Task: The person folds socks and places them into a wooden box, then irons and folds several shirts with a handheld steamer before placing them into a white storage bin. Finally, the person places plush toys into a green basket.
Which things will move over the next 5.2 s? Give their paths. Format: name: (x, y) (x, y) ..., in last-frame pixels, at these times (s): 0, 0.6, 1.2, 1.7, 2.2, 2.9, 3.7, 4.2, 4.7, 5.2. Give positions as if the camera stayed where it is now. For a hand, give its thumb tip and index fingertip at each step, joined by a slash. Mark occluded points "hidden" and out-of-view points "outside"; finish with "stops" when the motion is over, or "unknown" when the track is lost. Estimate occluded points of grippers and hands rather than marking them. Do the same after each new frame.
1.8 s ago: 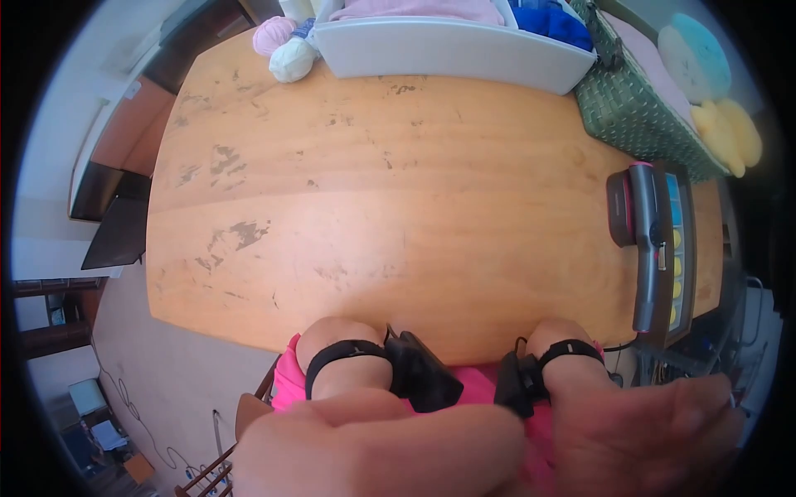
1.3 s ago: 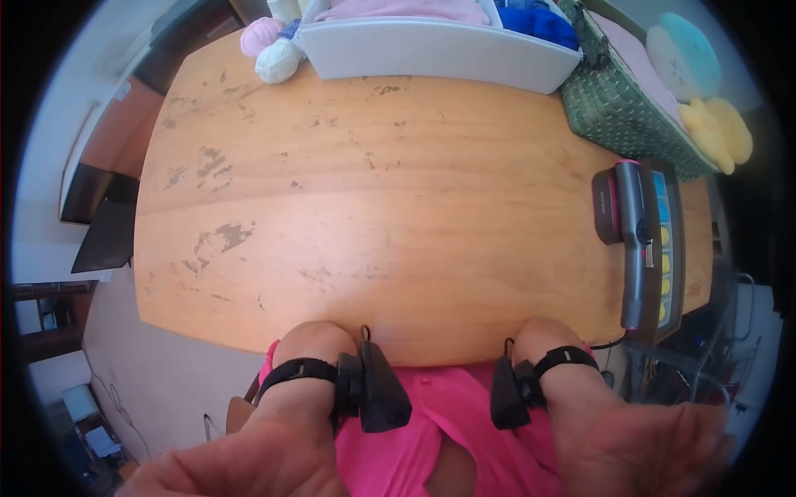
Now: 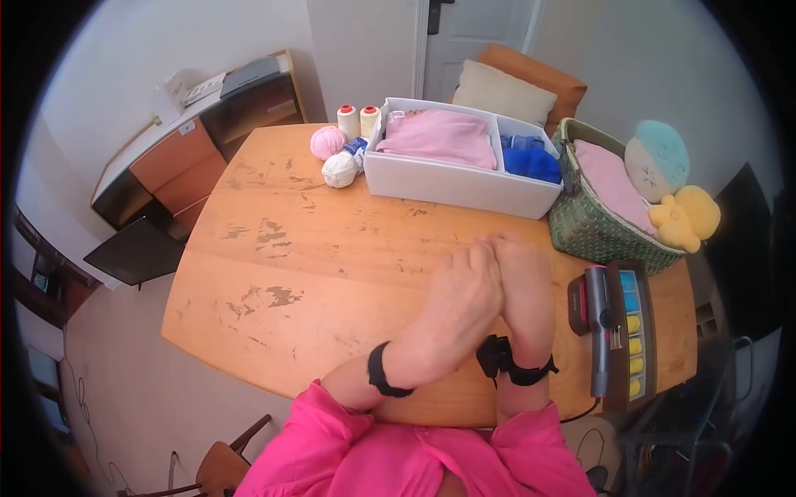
gray and pink handheld steamer: (596, 318) (596, 318) (596, 318) (596, 318) (596, 318) (596, 318) (599, 314) (583, 343) (684, 358) (687, 333)
left hand: (472, 284)/(480, 243) (440, 269)/(445, 223) (490, 324)/(493, 247) (524, 366)/(546, 291) (503, 376)/(549, 310) (546, 373)/(545, 288) (436, 339)/(466, 295) (440, 340)/(472, 308) (453, 344)/(477, 312) (513, 343)/(506, 319)
right hand: (488, 258)/(486, 258) (433, 289)/(421, 224) (454, 291)/(459, 275) (460, 347)/(461, 343) (446, 355)/(444, 346) (436, 363)/(439, 343) (600, 336)/(625, 320) (582, 382)/(602, 371) (670, 407)/(686, 399) (681, 364)/(688, 363)

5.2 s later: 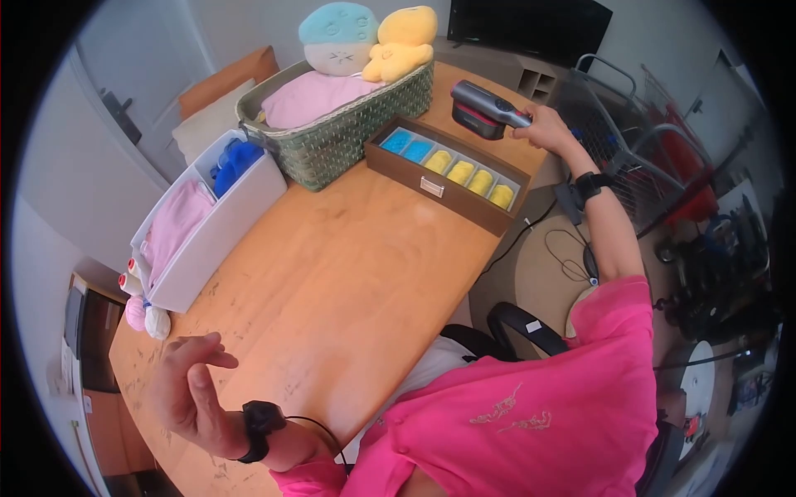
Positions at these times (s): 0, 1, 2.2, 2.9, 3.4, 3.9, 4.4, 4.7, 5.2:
gray and pink handheld steamer: (491, 109) (473, 121) (476, 126) stops
wooden box with glass lid: (445, 174) (445, 174) (445, 174) (443, 174) (444, 176) (427, 217) (401, 245) (402, 246) (399, 239)
rolled yellow sock: (460, 173) (460, 173) (460, 173) (460, 173) (460, 173) (446, 218) (419, 247) stops
left hand: (194, 366)/(208, 342) (230, 309)/(233, 299) (222, 352)/(219, 331) (264, 295)/(268, 289) (413, 205)/(405, 210) (411, 228)/(415, 236) (382, 263)/(378, 266) (380, 260)/(384, 267) (375, 258)/(380, 267)
right hand: (515, 134)/(523, 126) (485, 135)/(493, 119) (417, 186)/(417, 174) (450, 160)/(461, 144) (473, 154)/(482, 154) (468, 192)/(473, 191) (442, 219)/(444, 209) (438, 225)/(445, 207) (440, 284)/(438, 241)

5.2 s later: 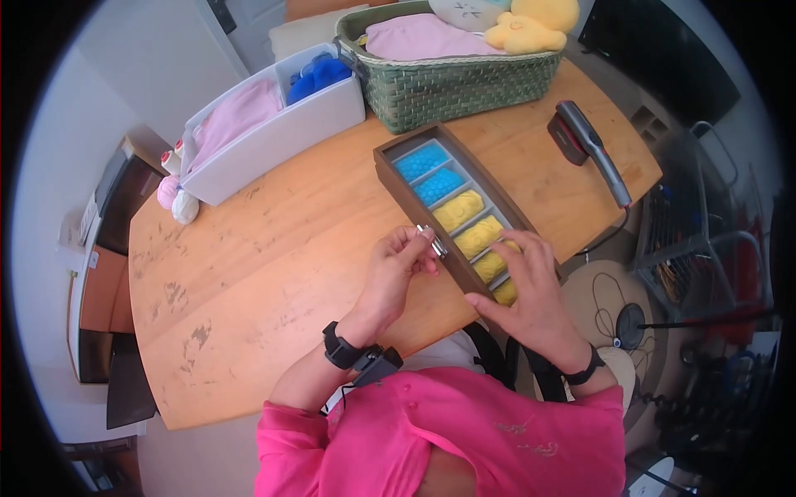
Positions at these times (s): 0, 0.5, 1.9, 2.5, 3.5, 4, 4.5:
wooden box with glass lid: (460, 221) (469, 224) (508, 192) (512, 189) stops
rolled yellow sock: (478, 236) (475, 240) (518, 196) (522, 195) (523, 193) (505, 169) (469, 127)
left hand: (426, 232)/(427, 243) (449, 217)/(457, 207) (484, 198)/(445, 152) (490, 197)/(450, 150) (124, 311)/(125, 262) unknown
right hand: (481, 291)/(500, 244) (530, 281)/(541, 239) (598, 180)/(611, 171) (600, 178)/(613, 169) (530, 200)/(548, 191) unknown

